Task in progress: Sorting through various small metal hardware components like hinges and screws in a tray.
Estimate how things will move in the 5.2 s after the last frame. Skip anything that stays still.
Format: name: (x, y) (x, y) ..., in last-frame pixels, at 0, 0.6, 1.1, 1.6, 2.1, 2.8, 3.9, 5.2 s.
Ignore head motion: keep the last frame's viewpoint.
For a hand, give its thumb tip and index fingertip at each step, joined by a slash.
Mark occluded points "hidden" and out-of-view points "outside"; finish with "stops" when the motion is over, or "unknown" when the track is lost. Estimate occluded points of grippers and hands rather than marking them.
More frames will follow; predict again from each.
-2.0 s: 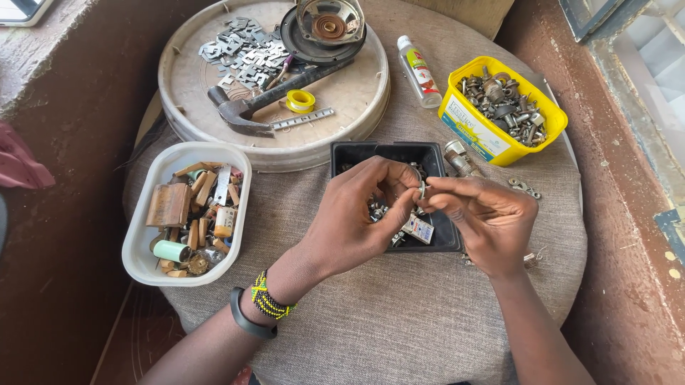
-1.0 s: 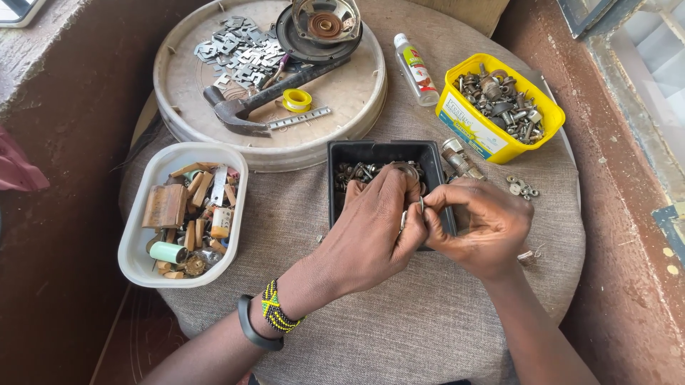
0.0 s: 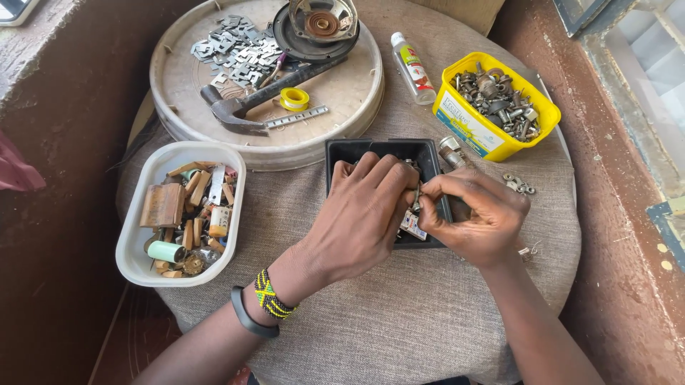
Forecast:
large flat metal washer: (417, 196) (420, 181) (413, 180) (409, 196) (426, 190) (417, 198) (427, 191) (424, 189)
left hand: (408, 194)/(414, 189) (411, 188)/(409, 176) (406, 181)/(405, 172) (406, 191)/(404, 200) (417, 193)/(415, 183) (412, 189)/(408, 209) (419, 197)/(416, 190) (420, 199)/(416, 188)
right hand: (417, 191)/(426, 185) (421, 183)/(424, 178) (412, 188)/(415, 176) (411, 202)/(418, 205) (428, 192)/(434, 183) (417, 201)/(423, 196) (427, 193)/(436, 187) (426, 189)/(431, 183)

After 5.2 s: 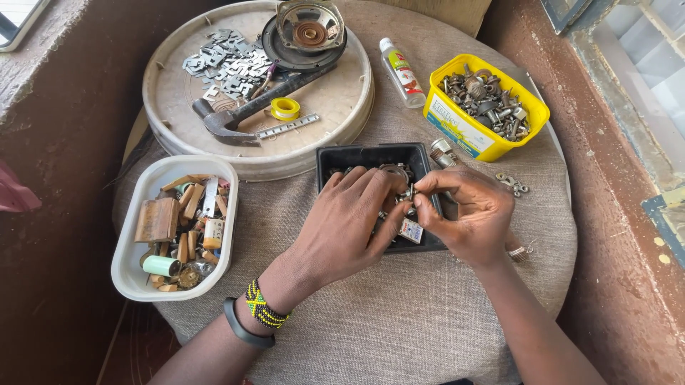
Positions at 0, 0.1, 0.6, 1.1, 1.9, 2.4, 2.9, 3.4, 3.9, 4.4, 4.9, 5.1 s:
large flat metal washer: (412, 191) (410, 190) (401, 195) (406, 189) (401, 193) (405, 190) (404, 186) (396, 193) (402, 188) (395, 186) (398, 189) (401, 188)
left hand: (407, 202)/(404, 191) (408, 199)/(402, 192) (393, 188)/(394, 206) (400, 194)/(402, 189) (395, 199)/(392, 203) (400, 196)/(393, 193) (395, 195)/(391, 195) (387, 182)/(388, 219) (393, 193)/(392, 190) (388, 179)/(390, 203) (385, 176)/(385, 203) (394, 192)/(393, 180)
right hand: (414, 191)/(419, 186) (414, 191)/(418, 185) (403, 197)/(409, 193) (404, 195)/(413, 189) (400, 195)/(409, 190) (406, 195)/(411, 187) (406, 195)/(409, 186) (407, 194)/(405, 189) (403, 192)/(407, 187) (398, 197)/(401, 181) (405, 199)/(408, 186) (406, 197)/(411, 182)

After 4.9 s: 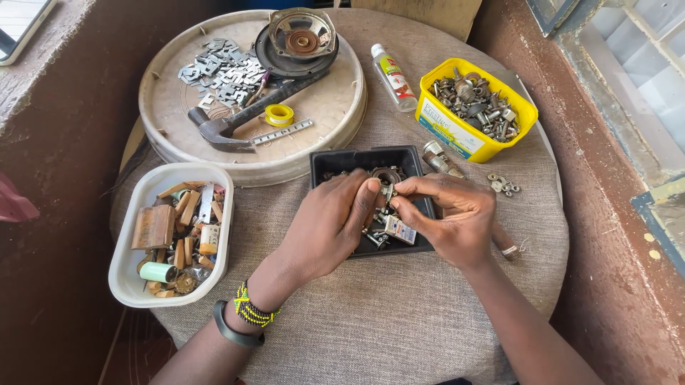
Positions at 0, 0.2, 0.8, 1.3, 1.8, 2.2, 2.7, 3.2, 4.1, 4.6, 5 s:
left hand: (375, 179)/(377, 206) (385, 195)/(384, 184) (390, 196)/(378, 199) (380, 186)/(382, 189) (379, 188)/(377, 199) (382, 191)/(377, 209) (385, 198)/(379, 199) (390, 194)/(382, 192) (385, 194)/(378, 208) (389, 201)/(388, 189) (390, 200)/(384, 210)

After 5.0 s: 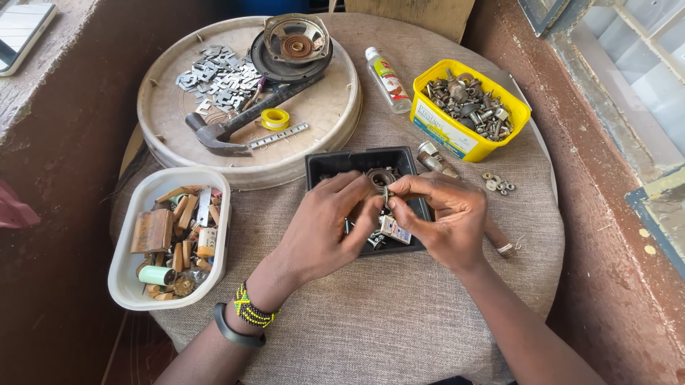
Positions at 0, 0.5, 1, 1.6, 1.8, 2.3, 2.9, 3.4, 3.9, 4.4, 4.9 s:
large flat metal washer: (385, 196) (465, 170) (531, 198) (414, 184) (380, 193) (377, 190) (365, 182) (440, 183) (496, 183) stops
short silver bolt: (387, 196) (465, 172) (531, 199) (417, 184) (407, 186) (383, 191) (421, 176) (583, 212) (465, 244) hidden hidden
left hand: (382, 201)/(377, 211) (412, 189)/(402, 194) (497, 166)/(490, 169) (416, 201)/(431, 167) (382, 199)/(398, 180) (381, 197)/(387, 170) (370, 193)/(371, 171) (489, 175)/(484, 183) (332, 179)/(335, 194) (325, 183)/(336, 178) (347, 192)/(358, 183)
right hand: (392, 202)/(392, 186) (465, 181)/(470, 163) (532, 206)/(538, 191) (412, 193)/(417, 174) (384, 197)/(386, 181) (383, 196)/(385, 182) (423, 186)/(427, 172) (580, 223)/(584, 208) (478, 259)/(466, 234) (371, 223)/(366, 209) (371, 203)/(371, 193)

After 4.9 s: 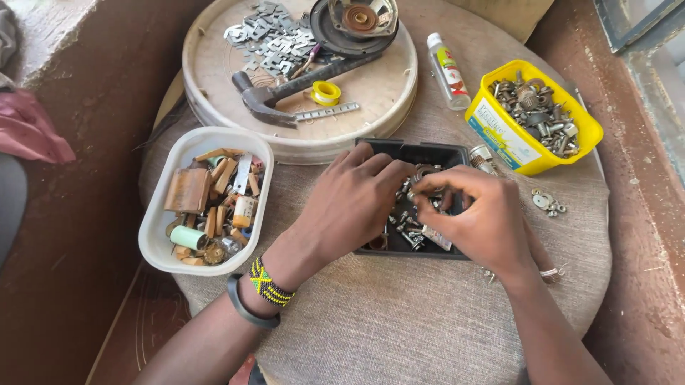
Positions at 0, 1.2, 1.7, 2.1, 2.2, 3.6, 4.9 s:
bolt with stacked washers and nut: (412, 196) (433, 186) (425, 193) (427, 191) (421, 192) (430, 188) (429, 187)
left hand: (390, 184)/(404, 177) (427, 191)/(434, 181) (418, 187)/(416, 205) (425, 188)/(422, 192) (419, 184)/(413, 199) (426, 194)/(419, 189) (422, 191)/(415, 192)
right hand: (413, 201)/(416, 190) (437, 192)/(441, 175) (432, 197)/(432, 186) (430, 200)/(433, 188) (431, 194)/(425, 195) (428, 201)/(438, 183) (427, 198)/(440, 187)

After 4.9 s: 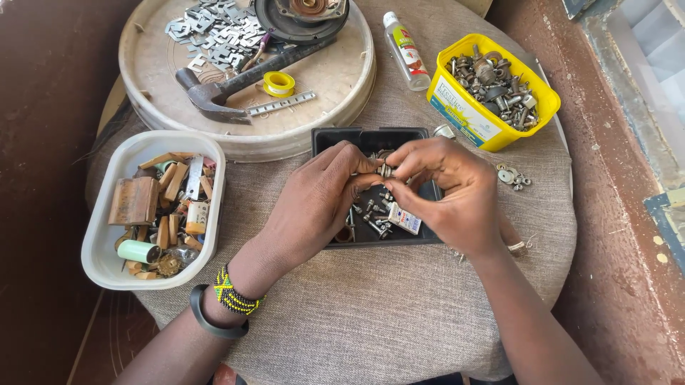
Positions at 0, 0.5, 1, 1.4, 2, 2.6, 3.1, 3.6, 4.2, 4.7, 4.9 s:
right hand: (385, 183)/(396, 170) (391, 177)/(389, 162) (392, 182)/(395, 177) (393, 180)/(387, 165) (390, 178)/(387, 162) (383, 183)/(391, 177) (385, 183)/(392, 170) (391, 179)/(393, 159) (393, 183)/(390, 168) (389, 184)/(392, 175) (399, 175)/(400, 152)

